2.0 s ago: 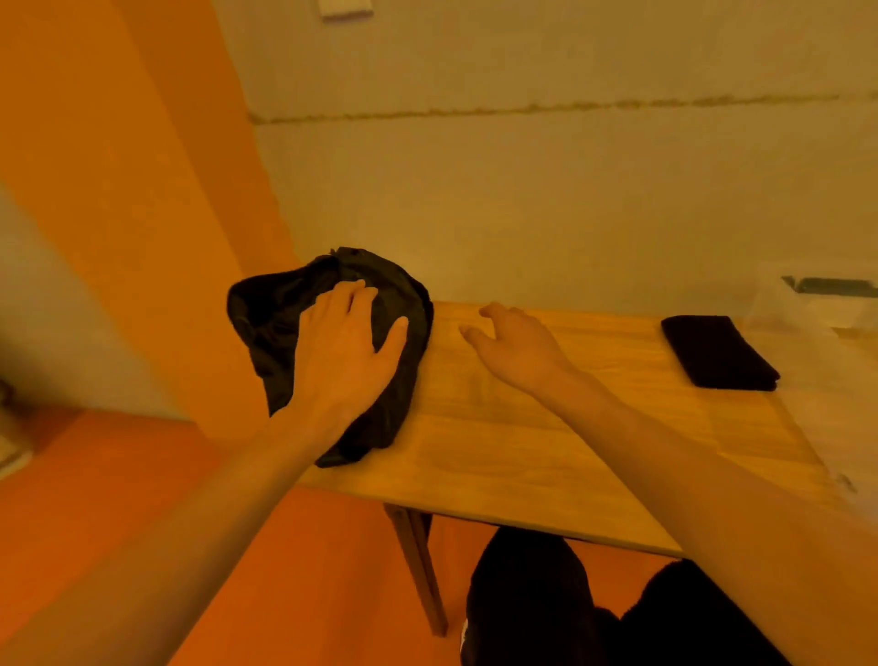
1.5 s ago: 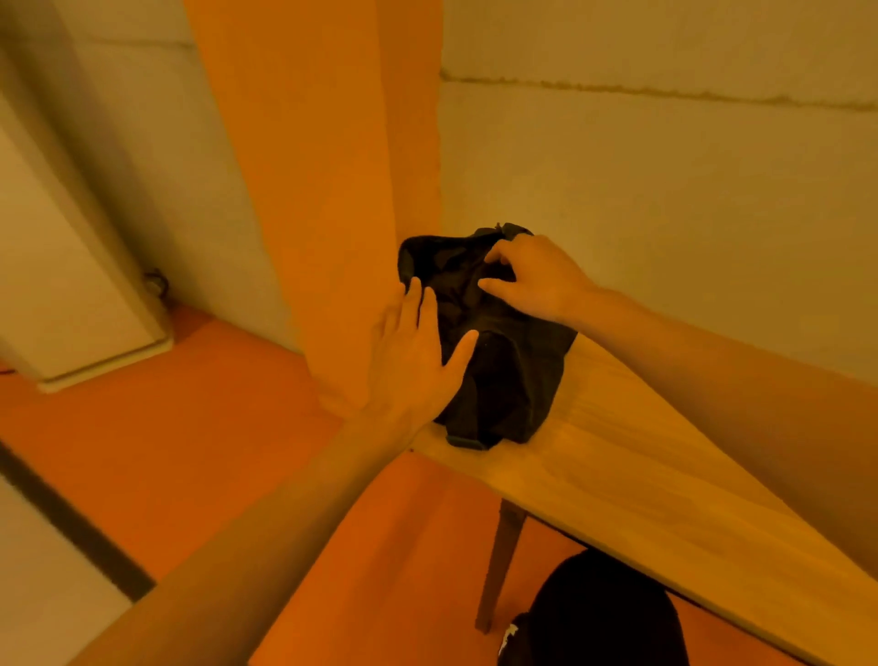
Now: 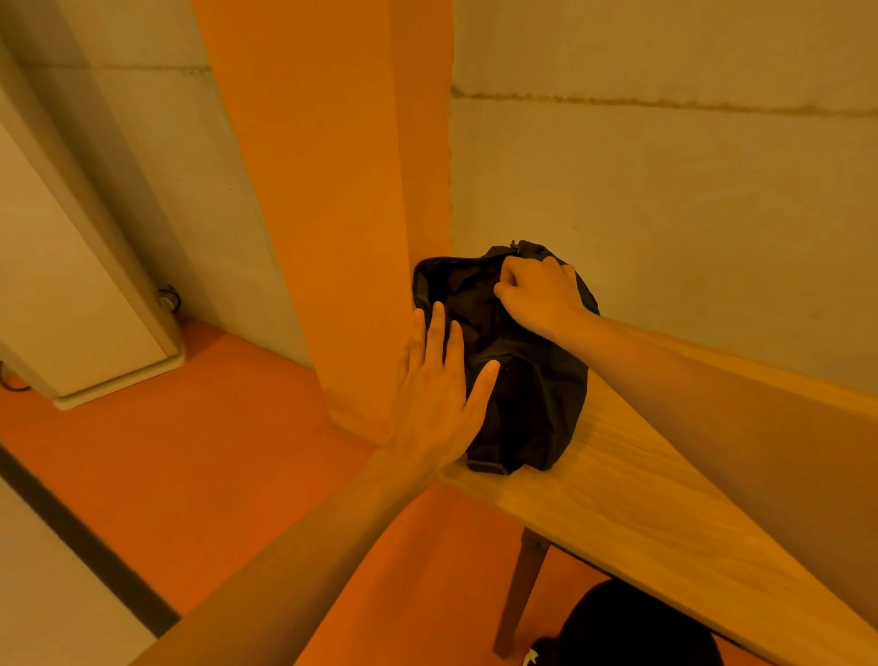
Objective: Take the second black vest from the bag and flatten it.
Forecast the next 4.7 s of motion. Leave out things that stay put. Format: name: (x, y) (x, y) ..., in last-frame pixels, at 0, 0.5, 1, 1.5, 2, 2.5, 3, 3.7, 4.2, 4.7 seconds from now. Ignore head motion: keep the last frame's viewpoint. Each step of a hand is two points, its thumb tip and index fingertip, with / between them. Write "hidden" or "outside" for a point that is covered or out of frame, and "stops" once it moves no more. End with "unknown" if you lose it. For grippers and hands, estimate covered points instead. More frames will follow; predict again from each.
black sleeveless V-neck vest: (488, 293) (498, 277) (539, 247) (749, 202) outside outside outside (819, 520) (817, 532) (842, 543)
left hand: (493, 359)/(453, 317) (495, 349)/(454, 306) (525, 298)/(492, 262) (725, 244)/(705, 269) outside outside outside (804, 488)/(815, 494) (747, 444)/(751, 432) (800, 439)/(796, 406)
right hand: (502, 276)/(504, 291) (533, 243)/(523, 254) (595, 202)/(584, 207) outside/(877, 135) outside outside outside outside outside outside

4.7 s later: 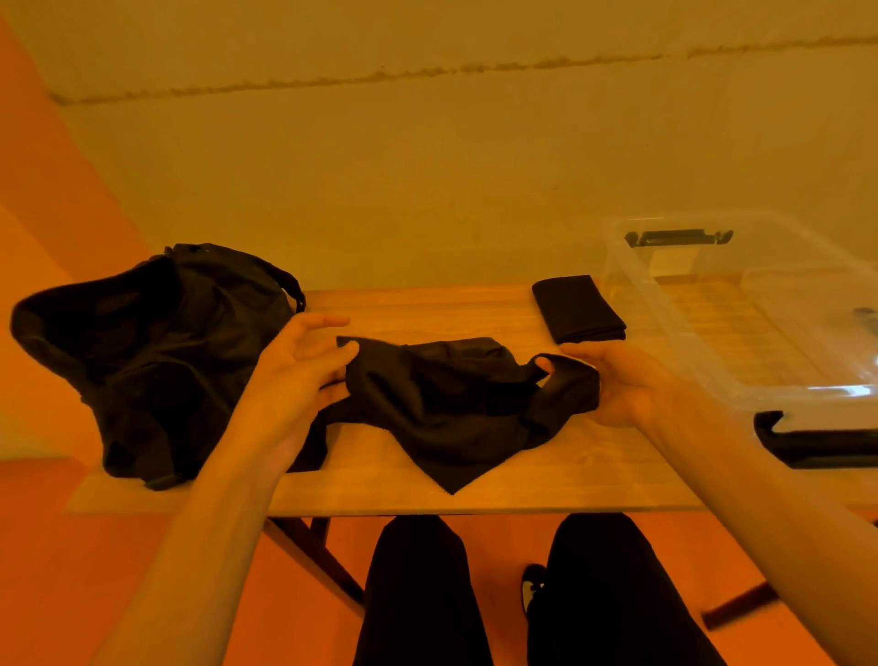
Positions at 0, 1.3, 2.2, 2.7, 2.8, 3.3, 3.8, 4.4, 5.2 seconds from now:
black sleeveless V-neck vest: (439, 405) (452, 380) (430, 381) (402, 147) (375, 67) outside outside outside outside
left hand: (360, 345)/(353, 320) (472, 405)/(455, 422) (353, 292)/(341, 274) outside unknown
right hand: (554, 357)/(550, 354) (558, 369)/(559, 372) (572, 358)/(563, 356) outside outside outside unknown

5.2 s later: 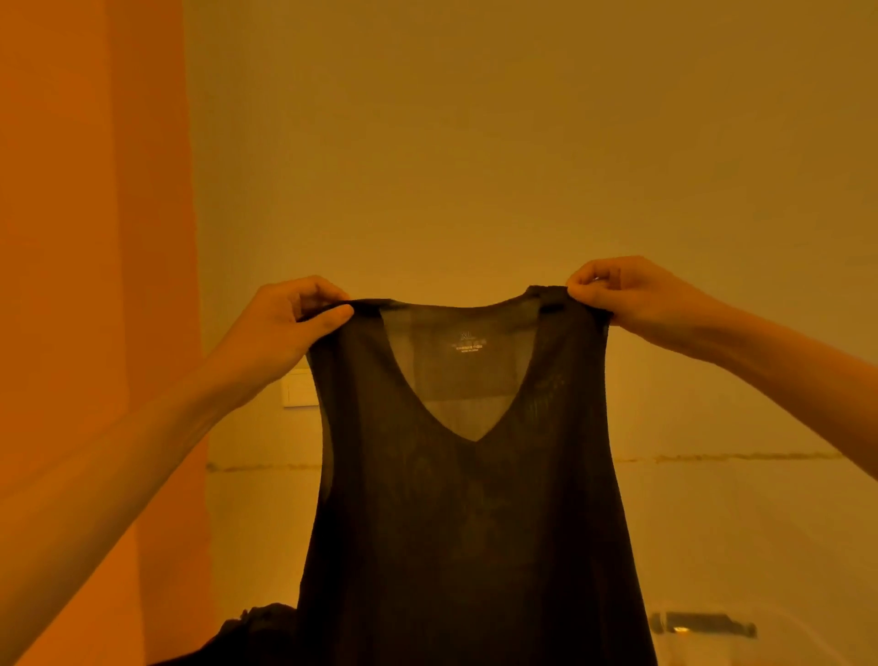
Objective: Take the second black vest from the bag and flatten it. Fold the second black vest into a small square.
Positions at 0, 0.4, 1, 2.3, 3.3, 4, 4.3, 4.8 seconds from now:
black sleeveless V-neck vest: (473, 515) (483, 538) (478, 529) outside outside outside outside outside
left hand: (352, 307)/(357, 307) (347, 322)/(346, 328) (346, 313)/(358, 315) (408, 515)/(404, 515) (402, 560)/(400, 562) outside outside outside
right hand: (569, 289)/(563, 309) (589, 296)/(589, 320) (579, 277)/(578, 304) (530, 501)/(536, 512) (510, 546)/(514, 551) outside outside outside

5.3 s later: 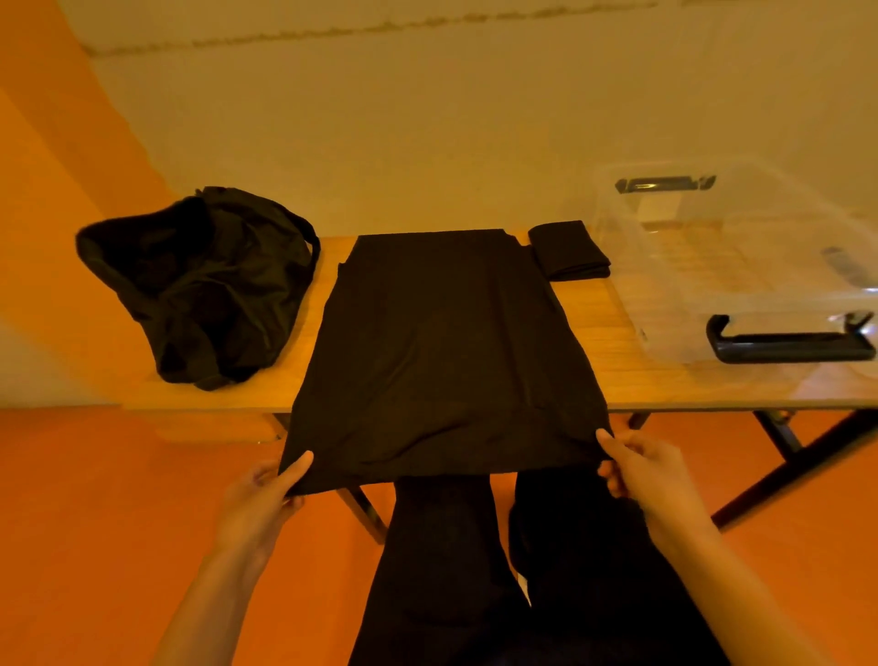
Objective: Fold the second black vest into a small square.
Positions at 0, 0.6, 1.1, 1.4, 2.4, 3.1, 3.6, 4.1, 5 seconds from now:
black sleeveless V-neck vest: (442, 350) (430, 300) (434, 342) (438, 345) (432, 97) (439, 337) (430, 361) (432, 367) (439, 343)
left hand: (311, 457)/(303, 463) (298, 393)/(295, 386) (298, 444)/(292, 456) (291, 456)/(287, 472) outside (292, 417)/(281, 431) (255, 491)/(240, 509) (270, 491)/(261, 495) (313, 490)/(317, 498)
right hand: (598, 434)/(594, 453) (590, 369)/(588, 382) (591, 422)/(588, 436) (607, 438)/(602, 447) outside (607, 430)/(612, 448) (605, 476)/(604, 477) (621, 468)/(627, 458) (579, 447)/(579, 453)

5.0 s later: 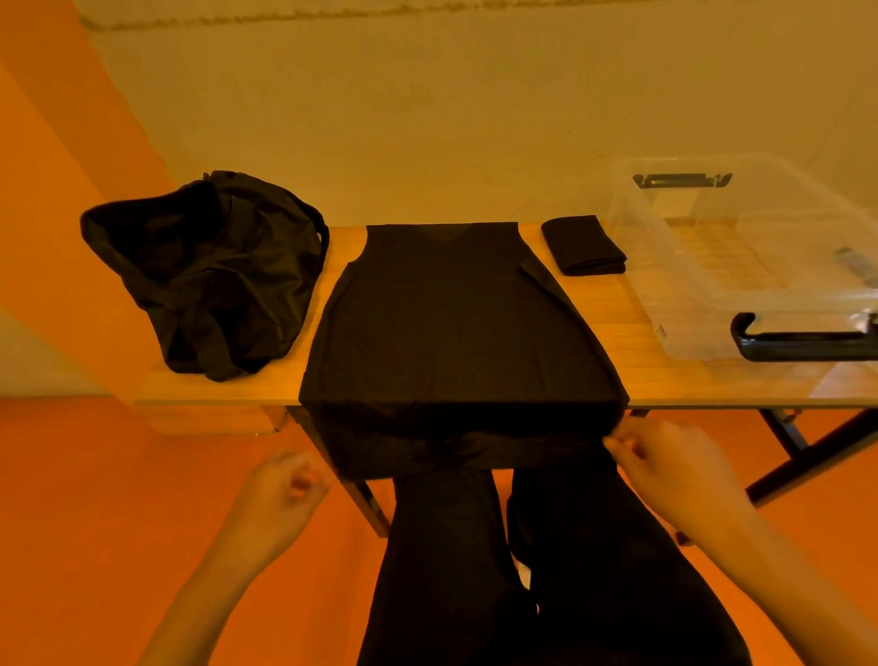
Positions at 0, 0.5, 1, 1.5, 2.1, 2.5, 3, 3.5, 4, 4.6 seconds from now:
black sleeveless V-neck vest: (460, 336) (451, 323) (451, 327) (439, 330) (441, 329) (439, 327) (445, 324) (444, 335) (445, 335) (447, 360)
left hand: (331, 484)/(336, 493) (399, 301)/(393, 279) (401, 293)/(379, 267) (374, 291)/(350, 255) (372, 296)/(354, 268) (389, 286)/(368, 255) (397, 286)/(379, 260) (320, 432)/(293, 427) (356, 445)/(337, 432) (316, 488)/(312, 479)
right hand: (602, 443)/(602, 449) (496, 301)/(510, 275) (497, 286)/(515, 262) (498, 281)/(514, 259) (494, 279)/(506, 256) (484, 281)/(495, 254) (494, 282)/(501, 258) (586, 438)/(611, 432) (578, 445)/(580, 461) (596, 475)/(600, 472)

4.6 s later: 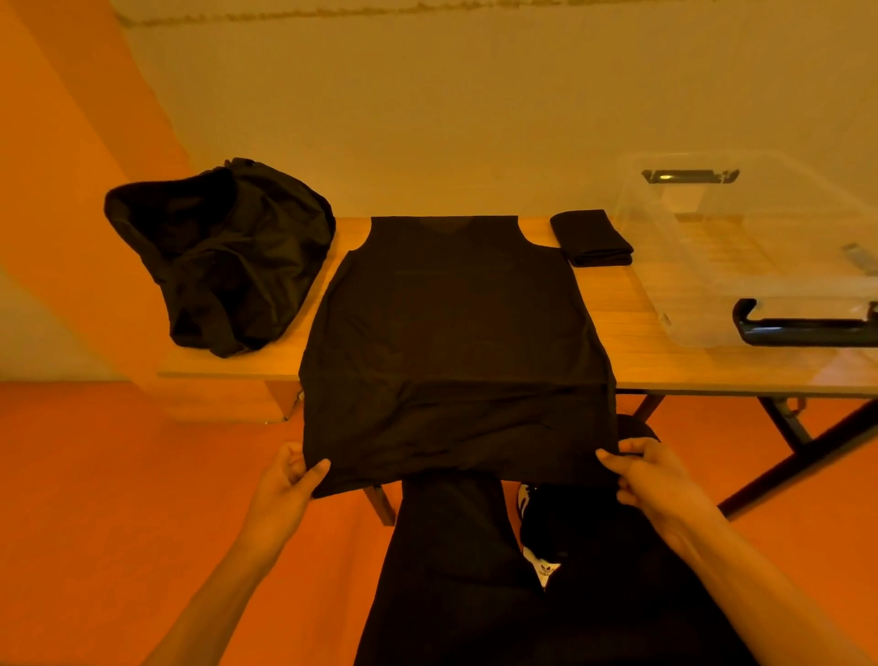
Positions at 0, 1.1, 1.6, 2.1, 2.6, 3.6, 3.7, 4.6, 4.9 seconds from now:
black sleeveless V-neck vest: (456, 343) (447, 345) (449, 339) (450, 328) (458, 314) (455, 301) (456, 301) (452, 288) (445, 311)
left hand: (327, 461)/(323, 453) (286, 468)/(287, 441) unknown
right hand: (598, 456)/(602, 453) (657, 448)/(671, 407) (685, 389)/(677, 383) (686, 331)/(669, 342) (640, 265)/(626, 283) (558, 203)/(566, 216) (558, 203)/(566, 216) (502, 283)/(516, 261) (500, 321)/(516, 294)

